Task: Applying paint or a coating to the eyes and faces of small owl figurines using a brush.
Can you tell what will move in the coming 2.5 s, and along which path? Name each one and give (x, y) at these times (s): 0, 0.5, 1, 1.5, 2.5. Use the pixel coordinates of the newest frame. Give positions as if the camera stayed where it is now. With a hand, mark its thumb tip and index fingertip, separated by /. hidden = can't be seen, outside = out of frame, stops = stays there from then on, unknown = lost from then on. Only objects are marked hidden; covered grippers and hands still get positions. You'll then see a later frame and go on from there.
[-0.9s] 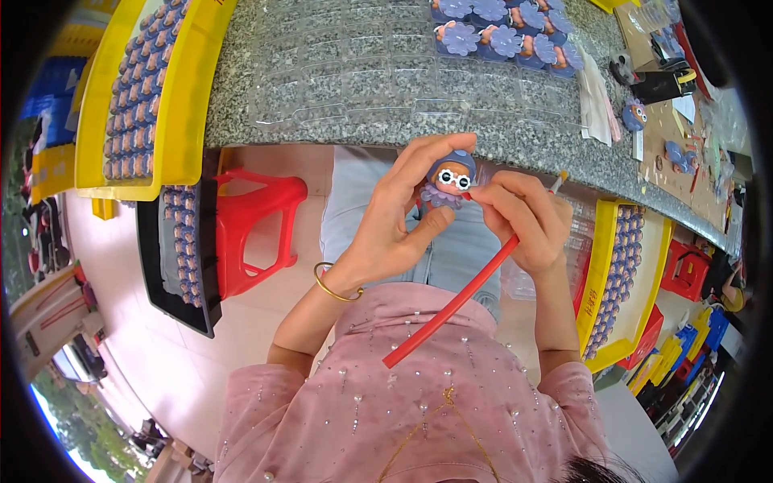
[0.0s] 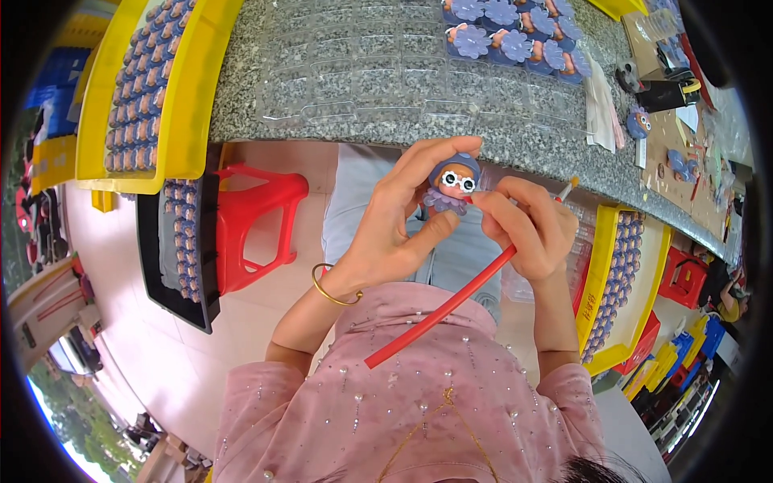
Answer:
purple owl figurine with white glasses: (453, 185) (451, 186) (456, 187) (457, 187) (437, 173)
long red-handled paintbrush: (478, 281) (488, 290) (481, 284) (480, 285) (610, 116)
left hand: (459, 220)/(472, 144) (457, 222)/(467, 144) (458, 224)/(476, 147) (459, 222)/(473, 146) (454, 205)/(447, 133)
right hand: (485, 214)/(484, 197) (492, 210)/(489, 198) (489, 223)/(482, 199) (489, 219)/(484, 198) (605, 141)/(608, 135)

